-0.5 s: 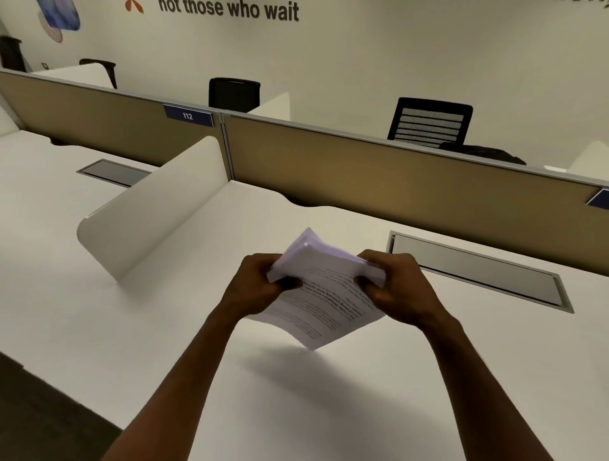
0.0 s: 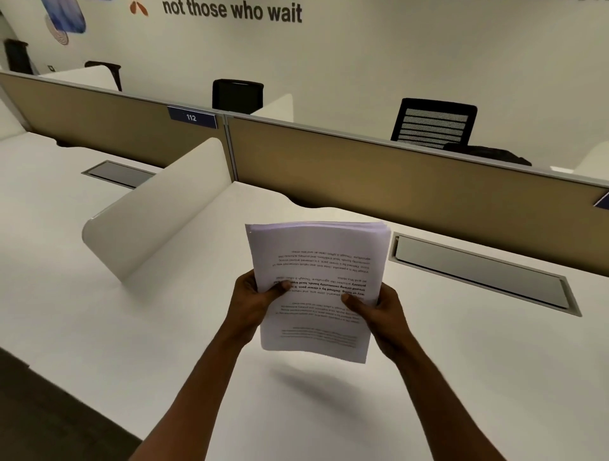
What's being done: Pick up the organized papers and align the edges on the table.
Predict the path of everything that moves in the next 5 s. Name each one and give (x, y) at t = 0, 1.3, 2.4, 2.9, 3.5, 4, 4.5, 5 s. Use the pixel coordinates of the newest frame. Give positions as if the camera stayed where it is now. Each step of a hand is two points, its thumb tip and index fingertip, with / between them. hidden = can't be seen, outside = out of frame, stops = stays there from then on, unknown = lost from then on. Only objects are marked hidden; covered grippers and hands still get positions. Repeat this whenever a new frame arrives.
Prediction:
stack of printed white papers: (317, 291) (319, 289) (320, 300) (316, 314) (316, 312) (316, 308) (314, 314) (301, 278)
left hand: (290, 284)/(288, 271) (291, 272)/(259, 214) (270, 294)/(269, 286) (269, 313)/(266, 302) (267, 313)/(264, 302) (262, 315)/(262, 302) (262, 321)/(260, 311) (264, 324)/(264, 313)
right hand: (343, 300)/(345, 281) (349, 310)/(348, 297) (359, 316)/(365, 298) (352, 332)/(361, 313) (356, 340)/(364, 323) (356, 337)/(362, 323) (357, 336)/(362, 323) (382, 277)/(367, 277)

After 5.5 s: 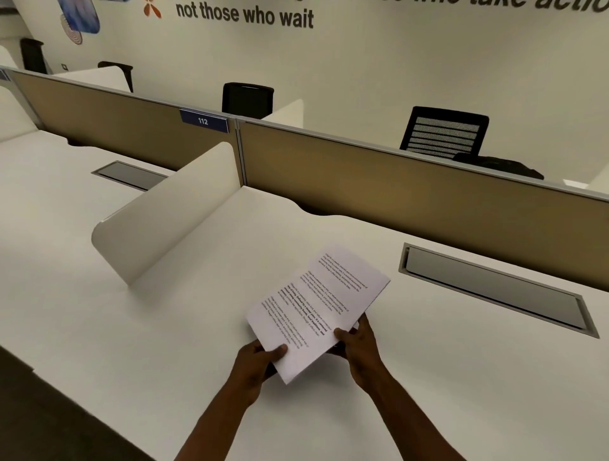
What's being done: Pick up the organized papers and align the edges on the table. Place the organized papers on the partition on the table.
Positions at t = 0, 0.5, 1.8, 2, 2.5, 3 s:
stack of printed white papers: (318, 309) (293, 301) (240, 216) (238, 215) (241, 214) (242, 212)
left hand: (287, 350)/(282, 336) (248, 288)/(252, 277) (220, 199)/(220, 192) (218, 204)/(217, 197) (222, 201)/(219, 196) (231, 208)/(222, 202)
right hand: (334, 335)/(345, 305) (326, 311)/(325, 283) (258, 220)/(261, 218) (258, 219)/(257, 218) (264, 220)/(265, 217) (261, 217)/(258, 221)

